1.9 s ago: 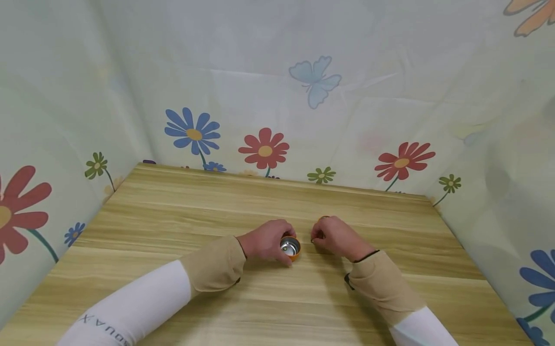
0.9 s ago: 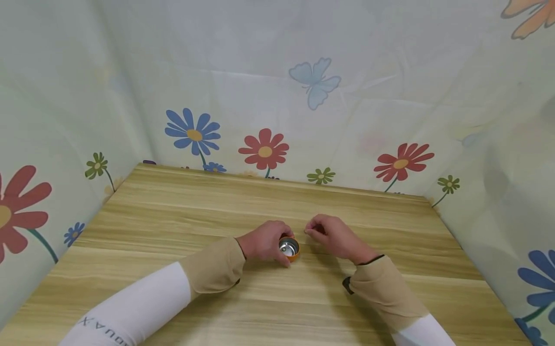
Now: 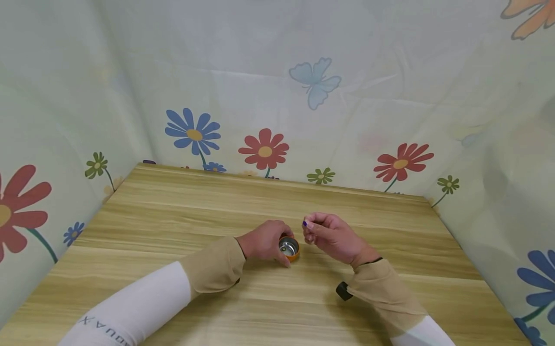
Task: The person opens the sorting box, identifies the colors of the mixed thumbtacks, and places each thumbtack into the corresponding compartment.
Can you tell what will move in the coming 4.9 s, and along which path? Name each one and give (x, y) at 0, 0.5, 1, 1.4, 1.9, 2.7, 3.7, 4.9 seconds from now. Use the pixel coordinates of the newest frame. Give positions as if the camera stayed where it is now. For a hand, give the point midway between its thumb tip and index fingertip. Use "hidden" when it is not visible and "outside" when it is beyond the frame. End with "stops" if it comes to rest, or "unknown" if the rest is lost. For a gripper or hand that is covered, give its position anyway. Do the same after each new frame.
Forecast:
right hand: (310, 225) (312, 227) (316, 229) (316, 231) (317, 230) (306, 230) (295, 238) (299, 243)

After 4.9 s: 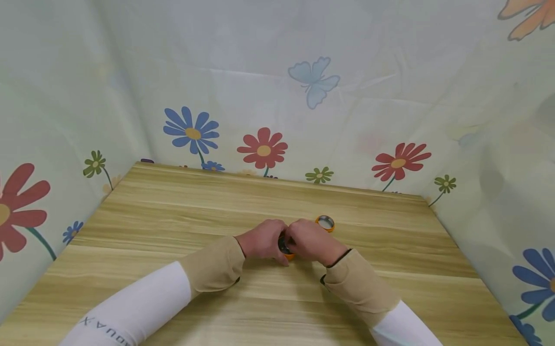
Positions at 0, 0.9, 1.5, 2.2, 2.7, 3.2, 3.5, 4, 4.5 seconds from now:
right hand: (297, 242) (294, 243) (312, 234) (329, 236) (328, 236) (312, 236) (309, 232) (316, 234) (320, 238)

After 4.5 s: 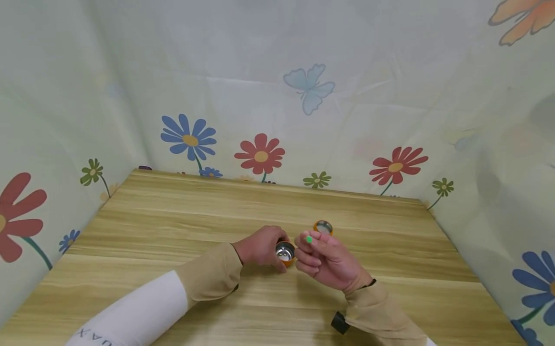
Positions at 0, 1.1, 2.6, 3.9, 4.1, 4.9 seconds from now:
green thumbtack: (309, 240) (309, 251) (299, 247) (282, 250) hidden hidden
right hand: (317, 243) (312, 253) (303, 250) (292, 251) stops

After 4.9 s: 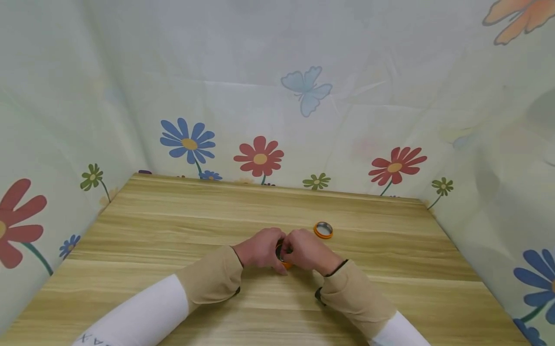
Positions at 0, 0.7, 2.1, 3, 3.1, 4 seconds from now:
right hand: (289, 255) (300, 243) (331, 245) (327, 245) (326, 245) (315, 236)

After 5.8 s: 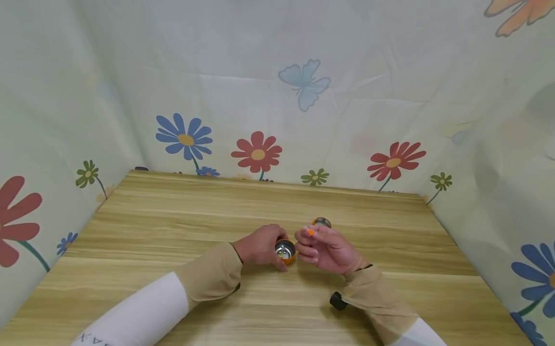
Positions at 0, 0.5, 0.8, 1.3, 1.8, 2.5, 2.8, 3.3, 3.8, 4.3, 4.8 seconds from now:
orange thumbtack: (311, 233) (312, 234) (311, 234) (306, 231) (295, 233) hidden hidden hidden hidden hidden hidden
right hand: (312, 235) (314, 236) (313, 236) (310, 233) (302, 235) (293, 248) stops

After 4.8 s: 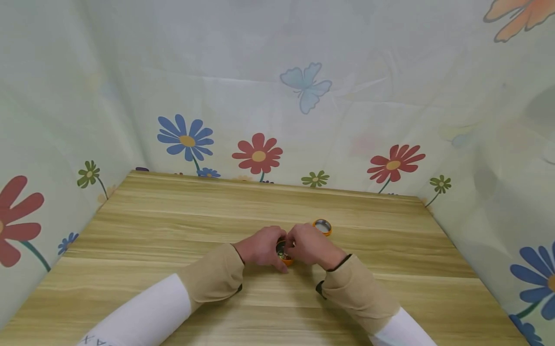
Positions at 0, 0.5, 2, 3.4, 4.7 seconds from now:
right hand: (294, 248) (301, 236) (317, 225) (316, 218) (314, 218)

